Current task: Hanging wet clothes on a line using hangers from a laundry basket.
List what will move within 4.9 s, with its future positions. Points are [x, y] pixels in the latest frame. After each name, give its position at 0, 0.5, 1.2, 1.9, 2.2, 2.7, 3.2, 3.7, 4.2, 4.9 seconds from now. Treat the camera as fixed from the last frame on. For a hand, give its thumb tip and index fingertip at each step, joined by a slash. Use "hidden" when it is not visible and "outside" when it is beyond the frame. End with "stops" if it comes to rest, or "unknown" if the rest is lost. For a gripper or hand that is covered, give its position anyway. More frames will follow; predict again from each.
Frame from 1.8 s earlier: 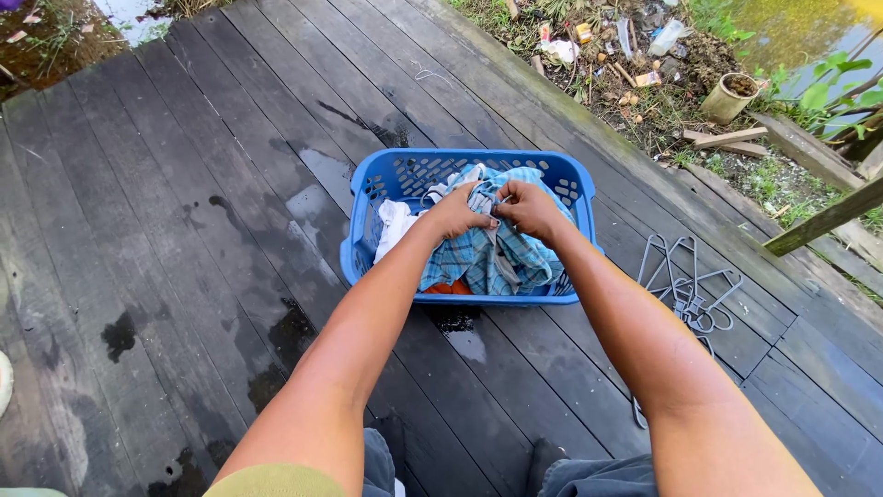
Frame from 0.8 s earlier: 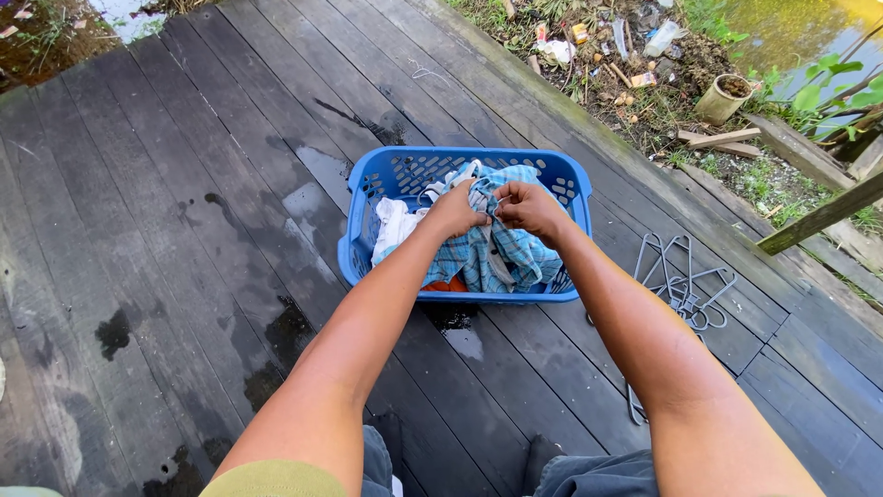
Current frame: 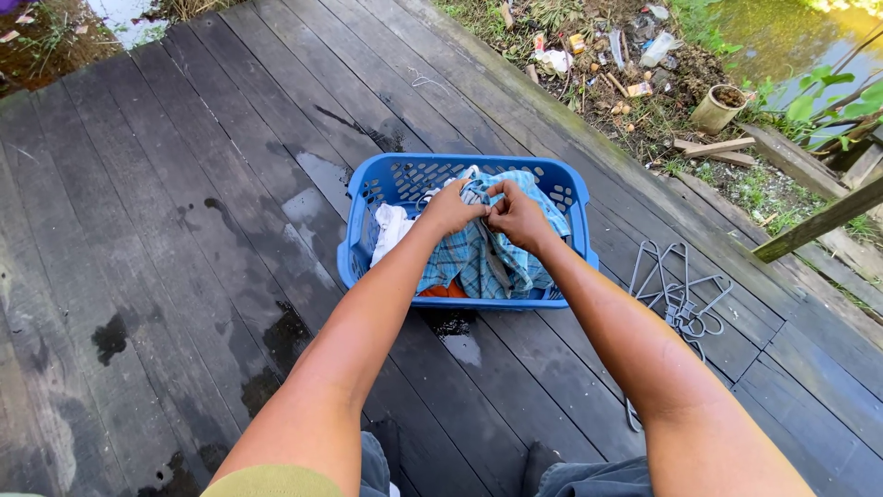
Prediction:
left hand: [486, 212]/[466, 180] [480, 209]/[475, 174] [470, 187]/[463, 155] [476, 184]/[459, 147] [488, 226]/[468, 153] [475, 215]/[465, 163] [486, 221]/[480, 187] [481, 213]/[467, 169] [481, 218]/[469, 171] [480, 210]/[460, 163]
right hand: [485, 213]/[488, 196] [489, 206]/[492, 188] [479, 237]/[495, 208] [483, 226]/[485, 220] [485, 217]/[493, 224] [486, 214]/[492, 211] [492, 206]/[495, 201] [493, 203]/[488, 204] [489, 216]/[485, 199] [489, 208]/[487, 191]

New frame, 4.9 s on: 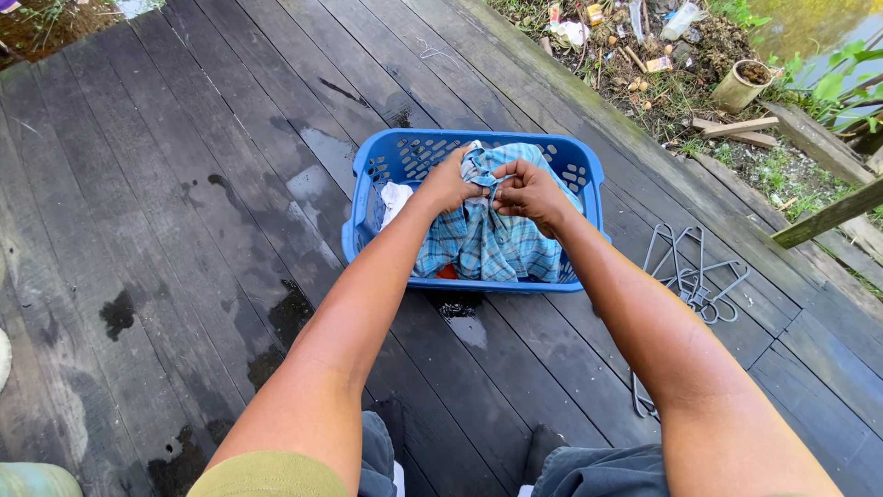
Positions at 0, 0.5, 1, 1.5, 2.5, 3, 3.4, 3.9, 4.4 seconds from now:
blue plaid shirt with grey hood: [494, 226] [496, 226] [493, 227] [497, 230] [470, 208] [481, 219] [476, 216] [469, 218] [468, 219]
left hand: [487, 195]/[468, 145] [489, 192]/[472, 150] [493, 183]/[493, 146] [488, 190]/[494, 150] [463, 155]/[442, 114] [498, 193]/[490, 192] [483, 176]/[486, 180] [490, 178]/[480, 163] [493, 179]/[485, 180]
right hand: [497, 192]/[495, 175] [490, 195]/[495, 171] [499, 187]/[504, 168] [499, 192]/[505, 171] [498, 188]/[499, 194] [515, 175]/[516, 173] [513, 179]/[516, 171] [504, 178]/[505, 179] [506, 182]/[501, 178]

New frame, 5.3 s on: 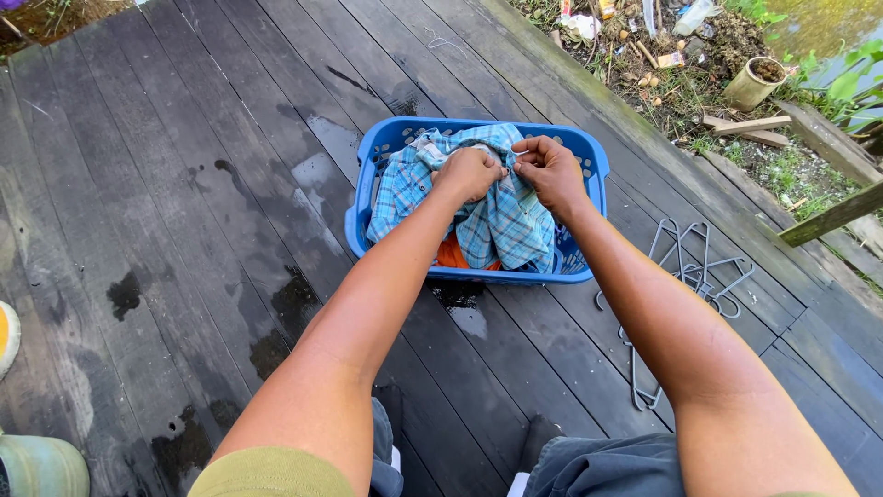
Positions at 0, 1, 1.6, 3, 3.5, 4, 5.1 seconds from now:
left hand: [506, 170]/[495, 178] [504, 161]/[498, 168] [506, 168]/[489, 168] [443, 248]/[443, 217] [439, 238]/[434, 222] [421, 225]/[416, 215] [419, 211]/[405, 182]
right hand: [517, 165]/[514, 149] [512, 166]/[522, 134] [526, 164]/[534, 145] [476, 235]/[491, 214] [480, 223]/[469, 206] [472, 228]/[483, 227] [498, 180]/[500, 172]

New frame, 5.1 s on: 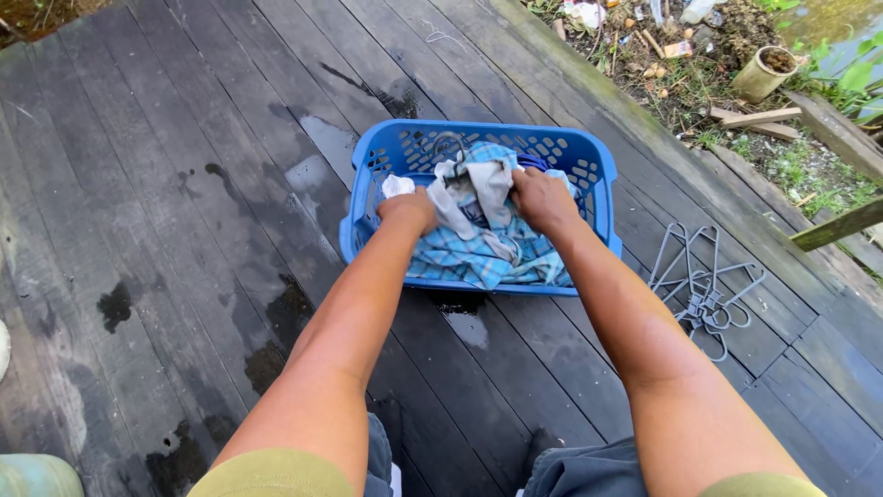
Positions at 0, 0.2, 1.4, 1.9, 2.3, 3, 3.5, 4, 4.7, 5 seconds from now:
blue plaid shirt with grey hood: [483, 228] [483, 216] [502, 172] [512, 140] [515, 130] outside hidden hidden hidden hidden
black plastic hanger: [454, 157] [489, 118] [528, 46] outside outside outside hidden hidden hidden hidden
left hand: [431, 223]/[416, 191] [450, 163]/[427, 136] [461, 85]/[451, 60] [395, 53]/[392, 48] [455, 28]/outside outside unknown
right hand: [514, 191]/[516, 183] [542, 151]/[548, 144] [596, 92]/[613, 87] [648, 55]/[664, 56] [649, 18]/[666, 19] outside unknown

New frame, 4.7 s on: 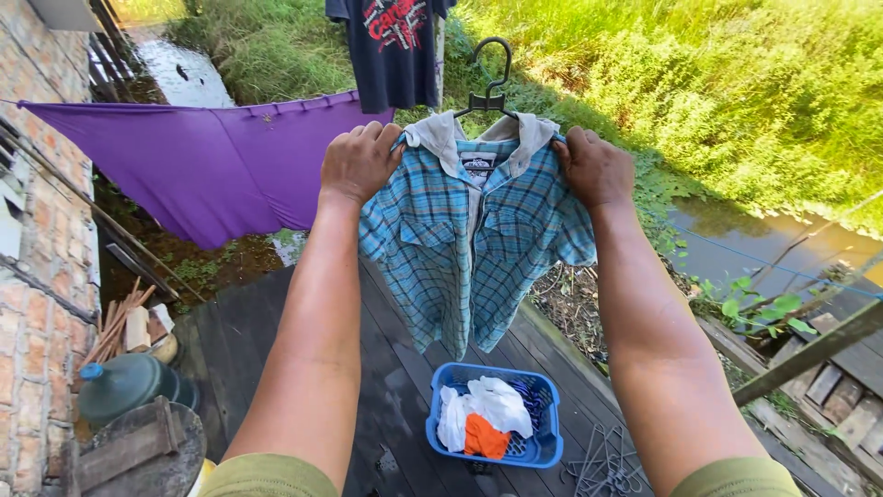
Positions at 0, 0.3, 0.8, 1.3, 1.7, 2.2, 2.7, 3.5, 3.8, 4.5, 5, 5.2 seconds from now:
blue plaid shirt with grey hood: [469, 228] [456, 199] [451, 150] [443, 110] [429, 83] [425, 62] [433, 63] [440, 38] [439, 35] [441, 10] [436, 11] [432, 17]
black plastic hanger: [486, 102] [459, 73] [456, 10] outside outside outside outside outside outside outside outside outside
left hand: [404, 147]/[393, 136] [383, 120]/[371, 111] [388, 58]/[379, 47] [384, 24]/[374, 13] outside outside outside outside outside outside outside outside
right hand: [554, 142]/[573, 145] [528, 112]/[545, 114] [518, 52]/[534, 58] [501, 14]/[517, 20] outside outside outside outside outside outside outside outside

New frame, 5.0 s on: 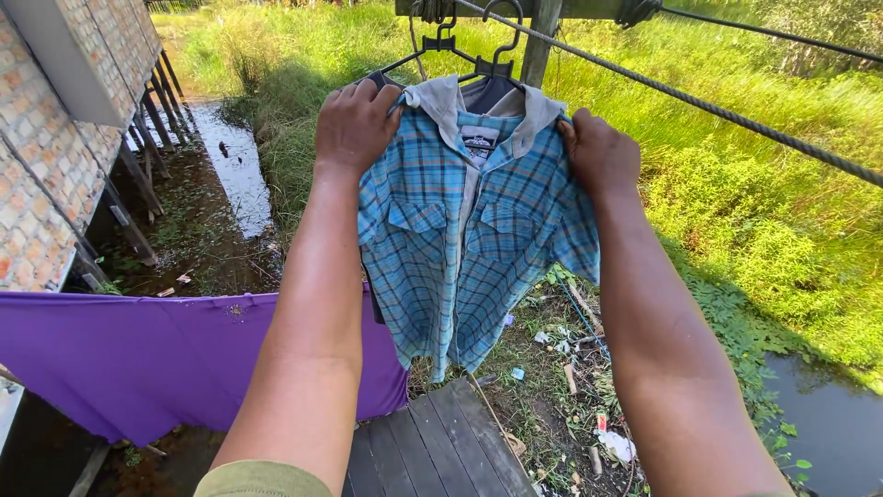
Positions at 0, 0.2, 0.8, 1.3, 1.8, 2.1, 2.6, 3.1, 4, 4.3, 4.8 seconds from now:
blue plaid shirt with grey hood: [469, 221] [463, 229] [455, 228] [464, 221] [442, 246] stops
black plastic hanger: [493, 68] [481, 73] [464, 83] [469, 84] [460, 81] hidden hidden hidden hidden hidden hidden
left hand: [399, 109]/[392, 94] [390, 116]/[380, 105] [380, 141]/[363, 116] [403, 181]/[385, 132] [416, 265]/[402, 216] [384, 330]/[370, 276] [369, 412]/[354, 354] outside/[345, 448] outside outside outside
right hand: [559, 121]/[578, 128] [550, 124]/[569, 130] [526, 136]/[548, 133] [528, 171]/[563, 129] [483, 250]/[524, 212] [434, 320]/[480, 280] [405, 415]/[458, 369] outside/[465, 448] outside outside outside

